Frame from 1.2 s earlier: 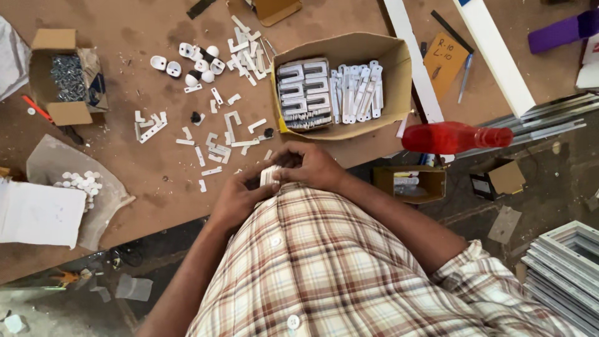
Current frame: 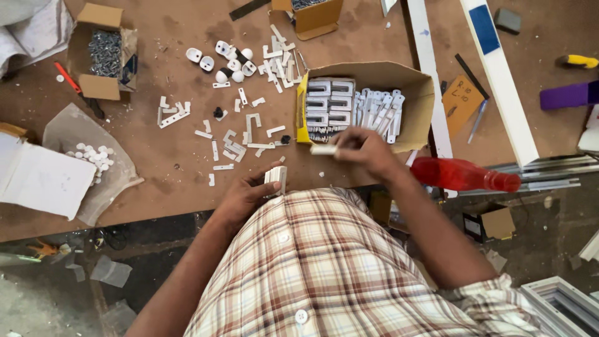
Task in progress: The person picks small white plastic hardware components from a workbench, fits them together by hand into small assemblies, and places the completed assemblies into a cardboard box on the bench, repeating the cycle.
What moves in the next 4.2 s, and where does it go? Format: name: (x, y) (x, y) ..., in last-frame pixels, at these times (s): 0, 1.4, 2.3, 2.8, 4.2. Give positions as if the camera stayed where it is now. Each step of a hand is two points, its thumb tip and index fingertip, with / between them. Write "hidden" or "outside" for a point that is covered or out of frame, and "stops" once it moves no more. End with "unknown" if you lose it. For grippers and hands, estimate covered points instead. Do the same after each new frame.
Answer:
right hand: (337, 156)/(340, 151) (324, 113)/(333, 111) (327, 163)/(327, 149) (351, 94)/(354, 81) (289, 168)/(285, 156)

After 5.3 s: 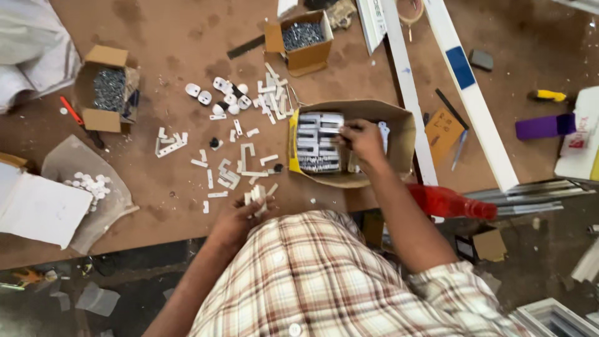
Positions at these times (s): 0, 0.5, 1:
stack of white plastic strips: (255, 198) (237, 191) (243, 187)
small white plastic piece: (331, 130) (322, 123) (313, 116)
left hand: (260, 199)/(266, 196) (240, 197)/(242, 186) (247, 190)/(248, 179)
right hand: (340, 127)/(339, 123) (321, 118)/(327, 118) (315, 118)/(324, 119)

